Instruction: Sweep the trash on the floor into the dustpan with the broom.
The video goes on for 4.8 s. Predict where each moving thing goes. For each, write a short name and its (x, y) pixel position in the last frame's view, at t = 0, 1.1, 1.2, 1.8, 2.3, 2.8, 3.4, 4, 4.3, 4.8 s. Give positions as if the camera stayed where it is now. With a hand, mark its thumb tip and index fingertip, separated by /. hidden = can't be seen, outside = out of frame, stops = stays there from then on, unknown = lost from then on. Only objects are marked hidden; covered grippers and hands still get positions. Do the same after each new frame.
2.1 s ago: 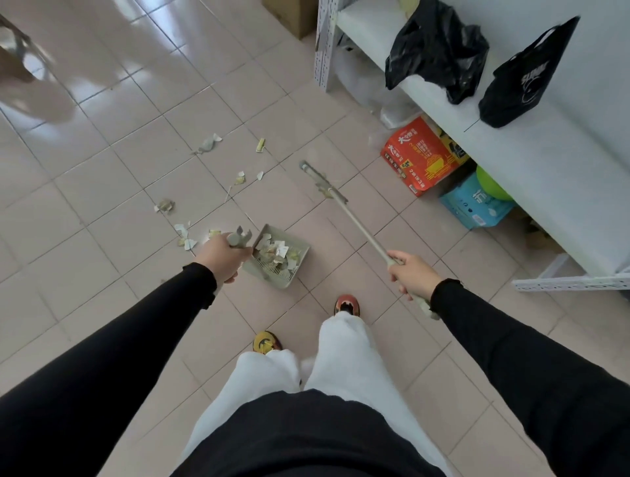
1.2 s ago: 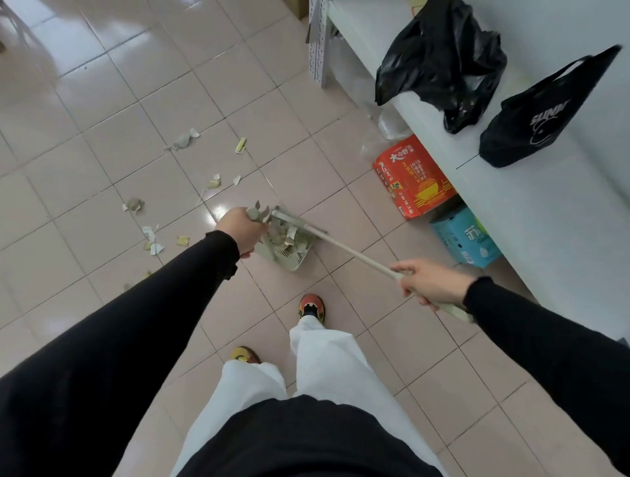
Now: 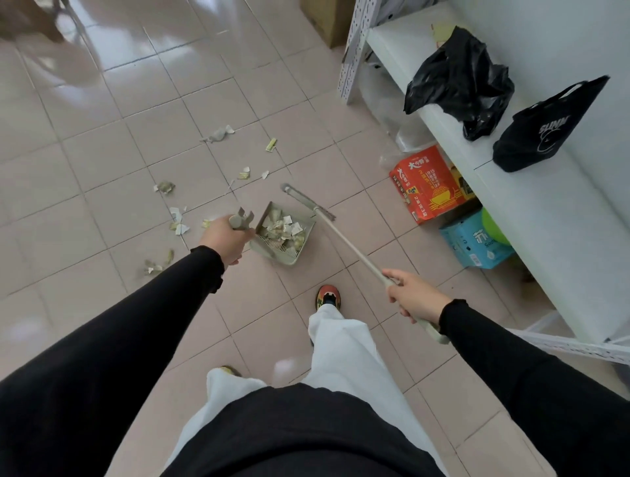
grey-green broom: (343, 238) (113, 277) (91, 287) (23, 322) outside outside (136, 259) (93, 305) (93, 304) (105, 229)
grey-green long-handled dustpan: (276, 235) outside outside outside outside outside outside (20, 267) (19, 270) outside
pile of paper scraps: (282, 231) outside outside outside outside outside outside (29, 267) (31, 269) outside
left hand: (249, 232)/(249, 231) outside outside outside outside outside outside outside outside outside
right hand: (393, 290)/(382, 269) (145, 333)/(152, 308) (117, 345)/(127, 320) (38, 376)/(47, 368) outside outside/(8, 420) (139, 315)/(158, 295) (108, 367)/(122, 339) (108, 355)/(114, 338) (122, 275)/(127, 270)

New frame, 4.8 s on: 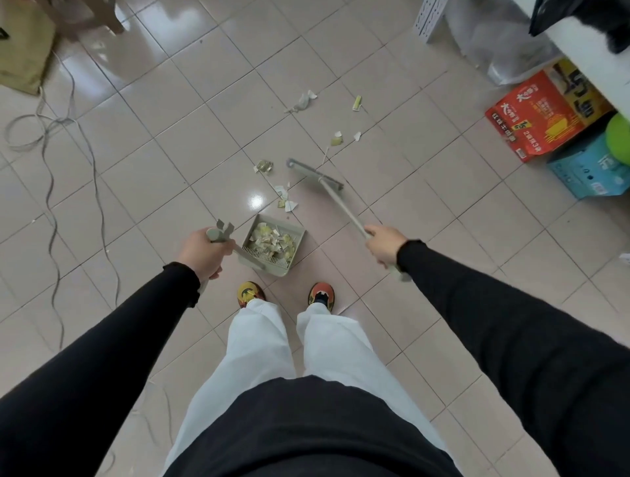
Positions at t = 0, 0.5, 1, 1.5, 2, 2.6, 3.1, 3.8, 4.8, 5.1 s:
grey-green broom: (340, 203) (337, 250) (323, 266) (310, 179) (270, 172) (260, 183) (370, 116) (379, 132) (384, 86) (403, 47)
grey-green long-handled dustpan: (263, 247) (253, 241) (252, 246) (238, 211) (206, 176) (199, 167) (262, 126) (310, 105) (311, 83) (291, 55)
pile of paper scraps: (271, 242) (261, 239) (258, 245) (247, 207) (214, 175) (206, 167) (270, 124) (318, 105) (321, 83) (301, 53)
torn white paper: (285, 199) (279, 230) hidden hidden hidden hidden hidden hidden hidden hidden
left hand: (230, 245)/(230, 244) (225, 235)/(225, 237) (222, 243)/(223, 244) (197, 210)/(198, 209) (169, 154)/(171, 158) (170, 149)/(169, 153) (227, 113)/(230, 113) (285, 94)/(285, 95) (271, 74)/(272, 75) (251, 44)/(254, 42)
right hand: (376, 242)/(363, 238) (395, 287)/(376, 272) (383, 303)/(364, 287) (354, 218)/(343, 205) (304, 191)/(298, 192) (303, 214)/(294, 205) (398, 160)/(394, 149) (423, 159)/(408, 153) (425, 131)/(414, 122) (415, 80)/(411, 78)

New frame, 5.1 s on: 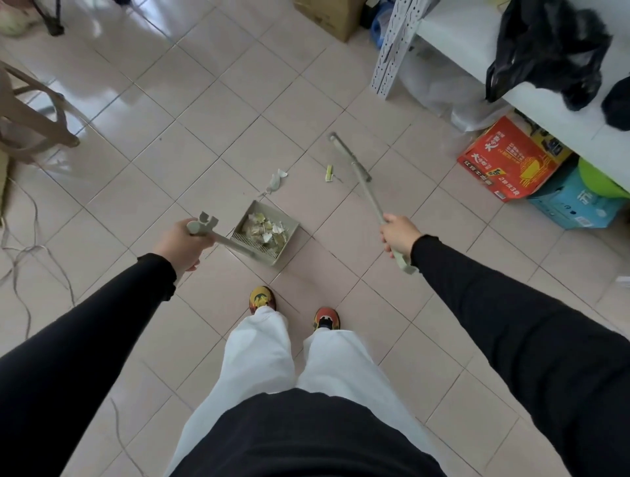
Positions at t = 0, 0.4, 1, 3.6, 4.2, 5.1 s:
grey-green broom: (368, 193) (307, 188) (277, 221) (276, 295) (287, 336) outside
grey-green long-handled dustpan: (254, 235) (223, 223) (212, 226) (234, 375) (219, 431) outside
pile of paper scraps: (265, 230) (232, 221) (220, 223) (242, 366) (227, 424) outside
left hand: (210, 239)/(212, 235) (180, 210)/(181, 208) (177, 215)/(179, 213) (191, 410)/(192, 406) (177, 441)/(178, 440) outside
right hand: (388, 230)/(382, 217) (300, 221)/(300, 226) (330, 252)/(318, 238) (319, 317)/(315, 309) (335, 373)/(324, 356) outside

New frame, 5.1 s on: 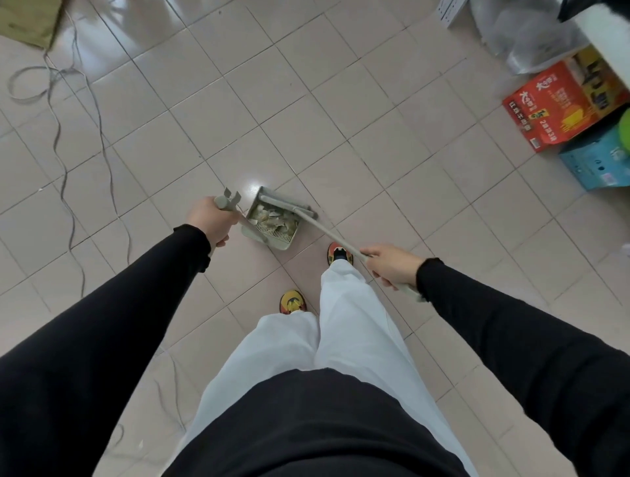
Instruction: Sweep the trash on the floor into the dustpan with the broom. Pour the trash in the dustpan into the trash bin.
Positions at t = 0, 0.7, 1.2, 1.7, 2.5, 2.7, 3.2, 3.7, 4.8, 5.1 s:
grey-green broom: (325, 231) (485, 310) (549, 373) (437, 418) (467, 439) (451, 457) (570, 473) outside outside outside
grey-green long-handled dustpan: (266, 222) (340, 292) (393, 369) (404, 390) (422, 418) (425, 413) (525, 415) outside outside outside
pile of paper scraps: (274, 219) (304, 243) (333, 297) (344, 306) (358, 318) (361, 315) (416, 305) (531, 312) outside outside
left hand: (235, 217)/(237, 216) (279, 309)/(285, 294) (339, 366)/(351, 358) (374, 378)/(375, 371) (397, 390)/(398, 393) (403, 388)/(401, 385) (507, 392)/(502, 384) outside outside outside
right hand: (375, 263)/(355, 258) (512, 381)/(504, 355) (545, 412)/(533, 404) outside/(436, 463) outside/(441, 474) outside outside outside outside outside

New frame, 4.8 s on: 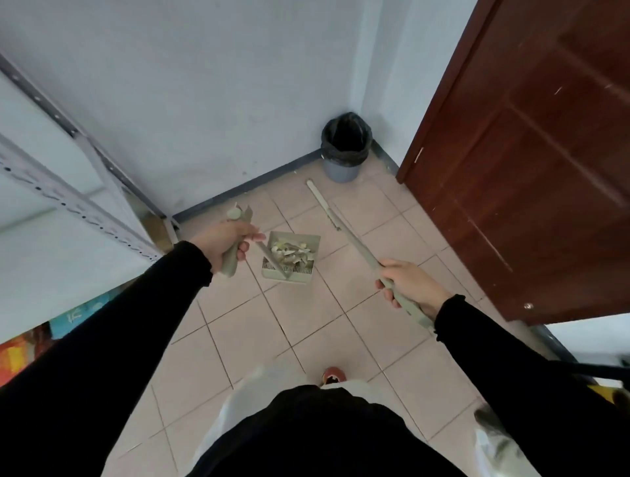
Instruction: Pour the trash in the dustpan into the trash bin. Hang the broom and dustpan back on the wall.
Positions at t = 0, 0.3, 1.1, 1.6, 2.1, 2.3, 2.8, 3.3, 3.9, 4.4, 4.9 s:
grey-green broom: (356, 243) (382, 169) (419, 89) (428, 94) (439, 76) (450, 33) outside outside outside outside outside
grey-green long-handled dustpan: (282, 258) (301, 151) (364, 65) (368, 78) (381, 51) (388, 29) (362, 61) (316, 54) (262, 36) (267, 24) (264, 24)
pile of paper scraps: (292, 256) (312, 151) (374, 67) (344, 155) (344, 155) (344, 155) (344, 155) (344, 155) (344, 155) (344, 155) hidden
left hand: (255, 232)/(253, 232) (290, 149)/(286, 141) (350, 119)/(361, 119) (351, 150)/(356, 149) (361, 94)/(371, 99) (375, 43)/(377, 43) (345, 5)/(337, 6) outside outside outside outside
right hand: (382, 273)/(369, 267) (400, 198)/(392, 197) (431, 118)/(425, 111) (441, 116)/(436, 112) (448, 92)/(444, 90) (453, 26)/(441, 39) outside outside outside outside outside

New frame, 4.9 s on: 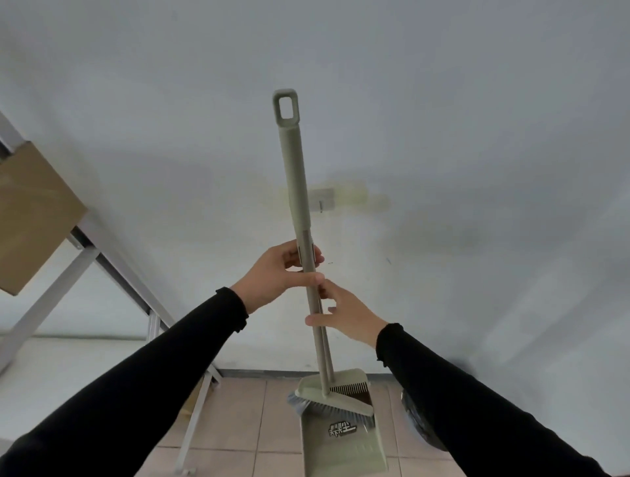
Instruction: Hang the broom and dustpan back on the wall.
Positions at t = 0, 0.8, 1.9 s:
grey-green long-handled dustpan: (335, 405) (331, 379) (326, 351)
left hand: (322, 278)/(319, 261) (328, 285)/(328, 271) (326, 287)/(327, 267)
right hand: (302, 317)/(307, 287) (314, 313)/(319, 297) (315, 304)/(320, 291)

